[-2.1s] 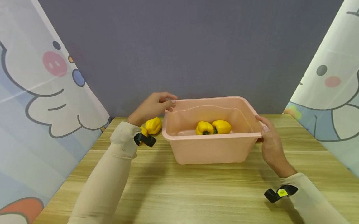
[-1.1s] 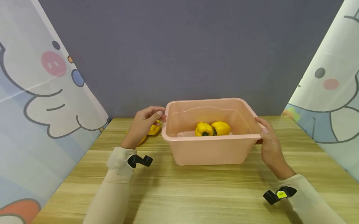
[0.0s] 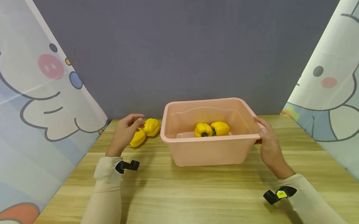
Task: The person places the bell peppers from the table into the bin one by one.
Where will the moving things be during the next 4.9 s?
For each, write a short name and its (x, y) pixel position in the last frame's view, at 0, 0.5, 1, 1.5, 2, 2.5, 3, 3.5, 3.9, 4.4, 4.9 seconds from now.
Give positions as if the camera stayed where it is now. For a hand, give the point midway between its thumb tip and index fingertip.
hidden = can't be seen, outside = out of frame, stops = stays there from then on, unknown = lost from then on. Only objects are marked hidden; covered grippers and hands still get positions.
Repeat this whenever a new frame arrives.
left hand: (140, 117) (135, 121) (133, 123) (132, 125) (131, 126) (131, 130) (131, 133) (131, 133) (131, 135) stops

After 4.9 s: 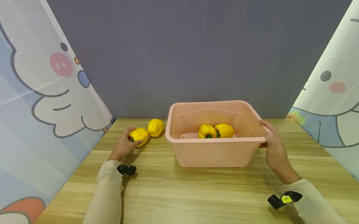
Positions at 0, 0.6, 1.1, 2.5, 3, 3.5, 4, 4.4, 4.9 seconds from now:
yellow bell pepper: (140, 137) (138, 136) (137, 134) (139, 129) (141, 127) (146, 125) (147, 124) (148, 122) (151, 120)
left hand: (135, 136) (134, 134) (132, 129) (133, 124) (136, 122) (140, 121) (142, 119) (141, 118) (144, 115)

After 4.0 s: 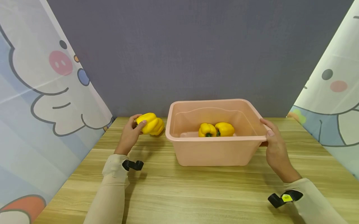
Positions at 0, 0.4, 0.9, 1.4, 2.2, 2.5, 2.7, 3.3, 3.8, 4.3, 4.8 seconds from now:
yellow bell pepper: (147, 123) (148, 121) (151, 119) (154, 117) (159, 115) (162, 116) (164, 116) (172, 118) (175, 117) (178, 115) (181, 115)
left hand: (142, 118) (141, 117) (144, 114) (147, 111) (153, 110) (155, 110) (158, 110) (166, 112) (170, 110) (173, 109) (178, 109)

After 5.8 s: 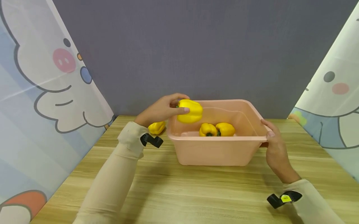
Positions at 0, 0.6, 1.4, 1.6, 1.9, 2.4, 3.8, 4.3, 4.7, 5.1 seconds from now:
yellow bell pepper: (190, 111) (192, 110) (193, 110) (193, 110) (193, 110) (193, 110) (193, 131) stops
left hand: (190, 105) (193, 105) (196, 105) (196, 105) (197, 106) (198, 105) (179, 97) (170, 97) (166, 104) (163, 110)

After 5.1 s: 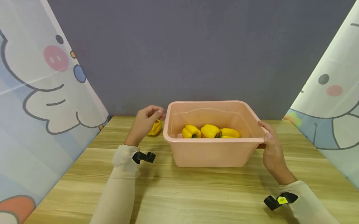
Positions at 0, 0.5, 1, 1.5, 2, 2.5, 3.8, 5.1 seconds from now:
left hand: (162, 111) (162, 116) (157, 118) (155, 123) (154, 123) (153, 123) (152, 125) (153, 126)

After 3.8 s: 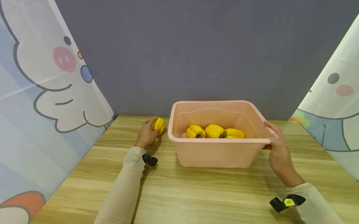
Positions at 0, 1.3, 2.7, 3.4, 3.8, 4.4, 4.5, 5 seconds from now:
left hand: (156, 124) (157, 125) (154, 124) (154, 124) (154, 123) (153, 120) (153, 119) (153, 117)

